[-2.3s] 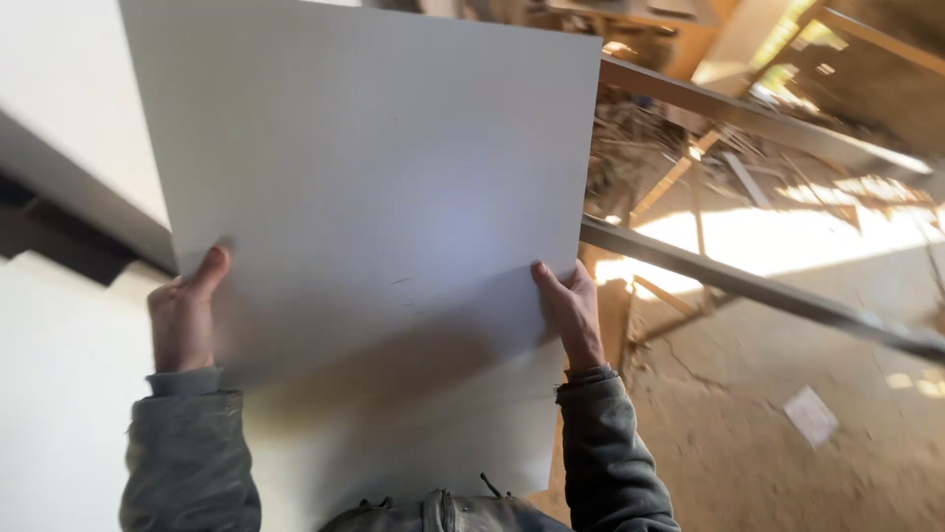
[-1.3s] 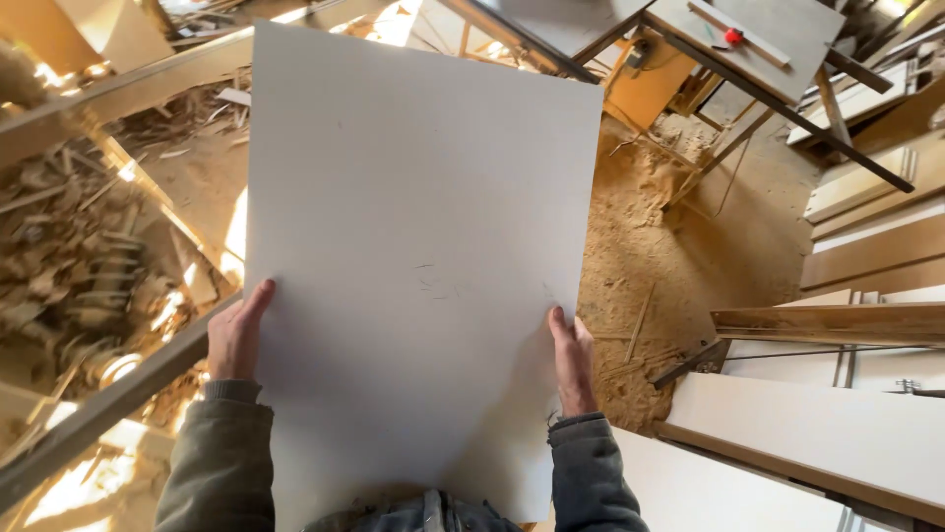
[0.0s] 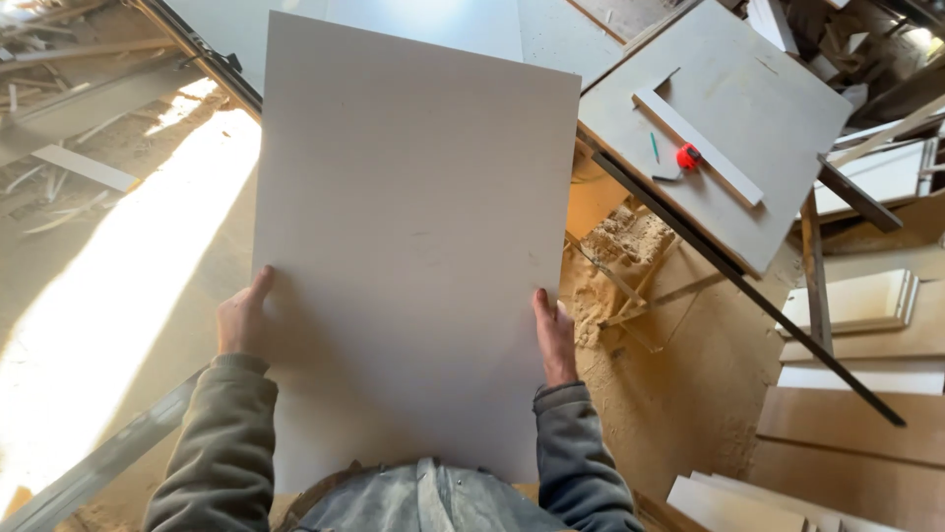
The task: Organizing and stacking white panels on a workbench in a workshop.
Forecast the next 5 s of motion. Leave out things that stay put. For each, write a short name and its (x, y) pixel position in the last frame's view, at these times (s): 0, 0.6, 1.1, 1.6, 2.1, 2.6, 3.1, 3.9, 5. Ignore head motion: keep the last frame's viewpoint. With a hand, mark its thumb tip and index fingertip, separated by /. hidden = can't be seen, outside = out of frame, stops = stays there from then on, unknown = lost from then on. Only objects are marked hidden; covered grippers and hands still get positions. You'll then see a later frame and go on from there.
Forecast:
large white panel: (413, 259) (470, 123) (496, 59) outside outside outside outside hidden hidden
left hand: (266, 275)/(273, 299) (351, 160)/(351, 195) (379, 185)/(380, 223) (369, 93)/(365, 121) (353, 14)/(332, 8) (386, 61)/(344, 50) (445, 170)/(429, 176) outside outside
right hand: (542, 291)/(536, 301) (557, 166)/(549, 183) (574, 151)/(570, 174) (558, 89)/(559, 101) (518, 23)/(531, 23) (513, 49)/(527, 50) (473, 146)/(473, 137) outside outside

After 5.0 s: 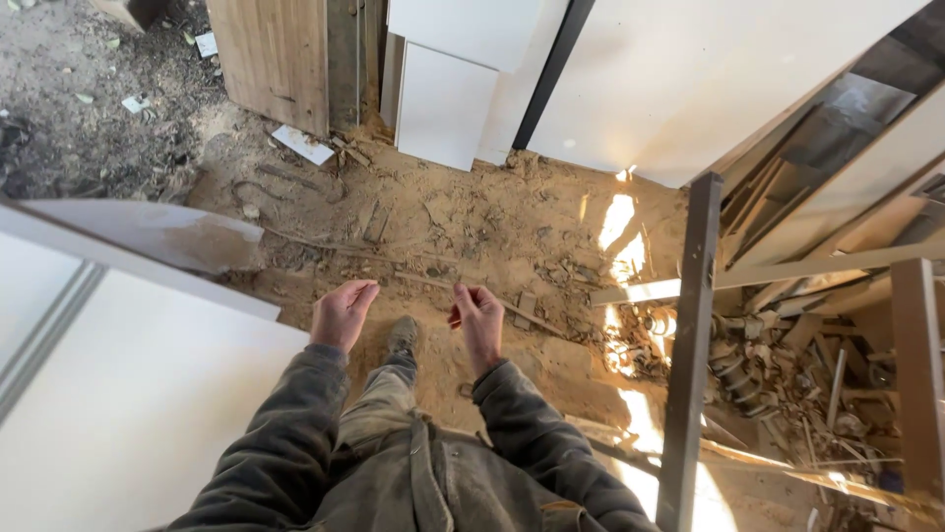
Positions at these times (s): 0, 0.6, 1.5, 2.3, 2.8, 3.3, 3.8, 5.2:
large white panel: (465, 27) (465, 27) outside outside outside outside outside outside
left hand: (375, 288)/(371, 284) (407, 77)/(404, 81) outside outside outside outside outside outside
right hand: (462, 286)/(456, 298) (487, 92)/(482, 106) (562, 2)/(555, 14) outside outside outside (737, 62)/(741, 90) outside

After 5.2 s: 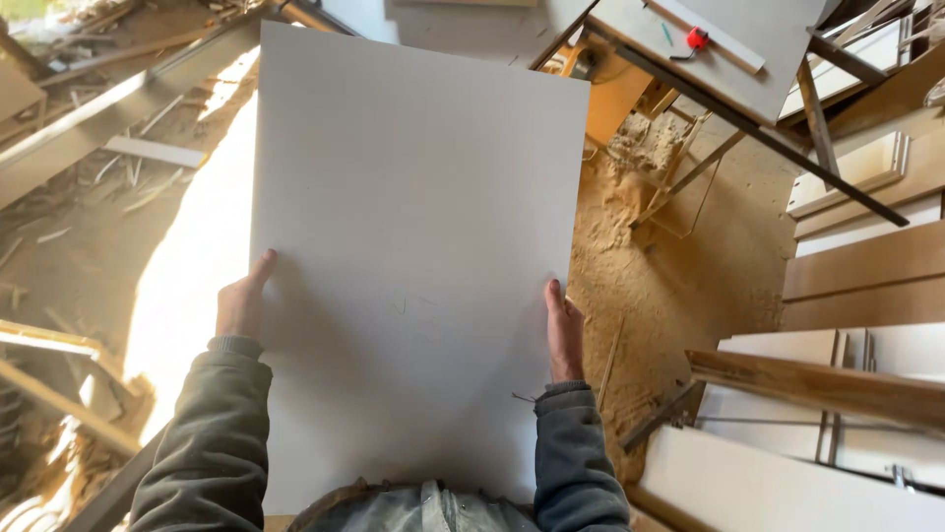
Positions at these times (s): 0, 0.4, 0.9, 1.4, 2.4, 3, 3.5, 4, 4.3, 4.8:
large white panel: (413, 273) (527, 95) (542, 0) outside outside outside outside hidden hidden hidden
left hand: (269, 253)/(276, 269) (388, 132)/(388, 157) (434, 60)/(426, 86) (443, 29)/(440, 61) outside outside (462, 15)/(441, 27) (464, 295)/(437, 322) (472, 493)/(449, 529) outside
right hand: (553, 281)/(541, 299) (619, 145)/(604, 170) (617, 42)/(607, 64) (602, 8)/(594, 35) outside outside (478, 9)/(457, 32) (484, 266)/(456, 299) (477, 493)/(455, 529) outside

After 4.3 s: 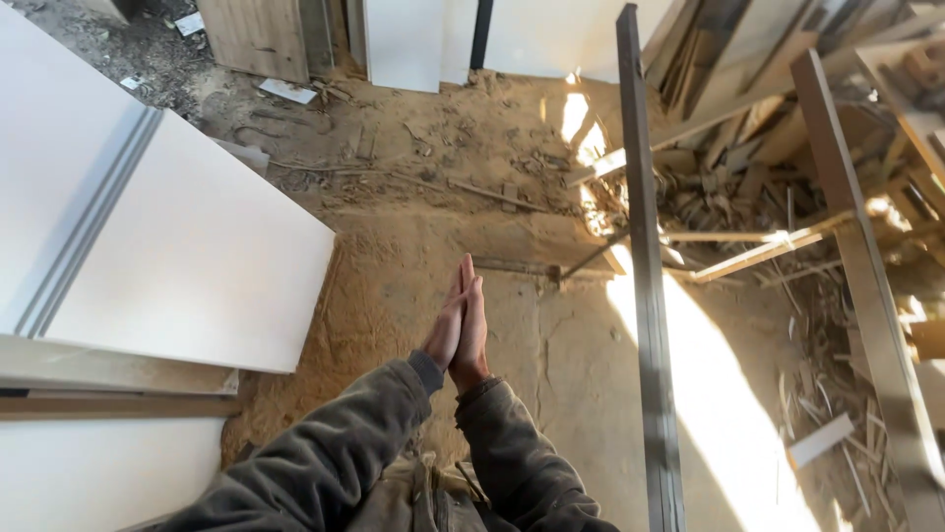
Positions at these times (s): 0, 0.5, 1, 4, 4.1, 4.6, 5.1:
left hand: (469, 288)/(463, 264) (452, 99)/(447, 85) outside unknown
right hand: (482, 281)/(470, 259) (461, 63)/(446, 69) outside outside outside outside outside

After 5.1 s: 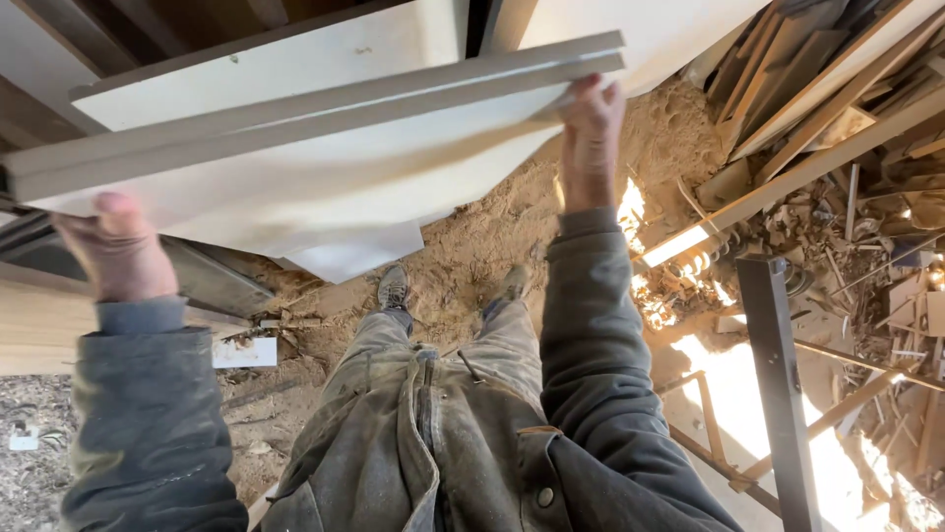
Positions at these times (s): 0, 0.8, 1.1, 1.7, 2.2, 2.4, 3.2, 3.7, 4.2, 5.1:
pair of medium white panels: (340, 163) (577, 173) (569, 156) (555, 114) (555, 114) (555, 114) (555, 114) (555, 114) (555, 114) hidden
pair of small white panels: (362, 254) (362, 254) (362, 254) (362, 254) (362, 254) (362, 254) (362, 254) (358, 234) (380, 258) (393, 408)
left hand: (109, 206)/(67, 167) (535, 187)/(517, 174) (530, 165)/(516, 160) (525, 147)/(477, 141) (441, 265)/(411, 252) (394, 313)/(372, 303) (348, 305)/(331, 298) (322, 249)/(295, 236) (344, 282)/(328, 268) (280, 369)/(284, 368)
right hand: (583, 85)/(584, 74) (749, 87)/(713, 94) (712, 77)/(688, 86) (672, 89)/(655, 89) (503, 209)/(492, 207) (448, 265)/(442, 260) (420, 274)/(427, 256) (399, 222)/(406, 205) (422, 260)/(425, 242) (498, 387)/(489, 375)

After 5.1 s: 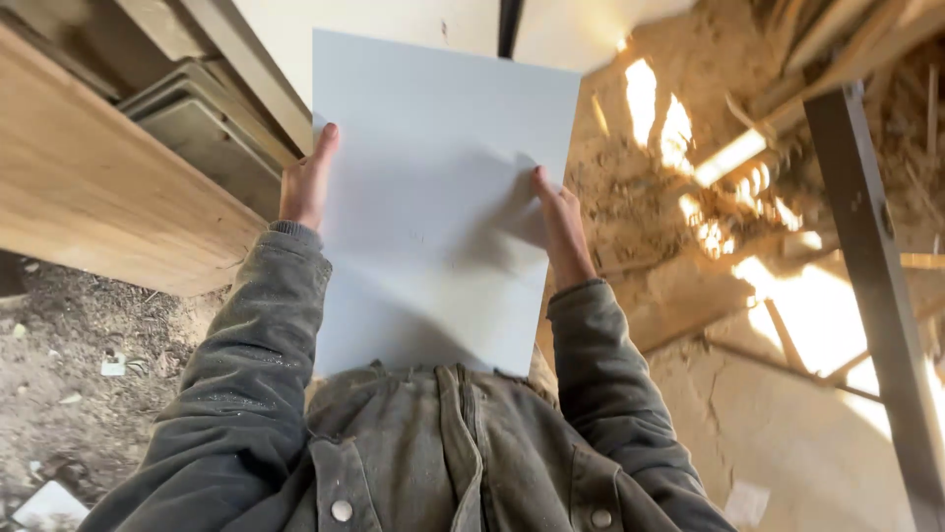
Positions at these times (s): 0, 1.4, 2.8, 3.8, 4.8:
pair of small white panels: (436, 214) (904, 529) outside outside outside
left hand: (326, 126)/(330, 157) (940, 438)/(867, 411) outside outside outside
right hand: (542, 165)/(531, 177) outside outside outside outside

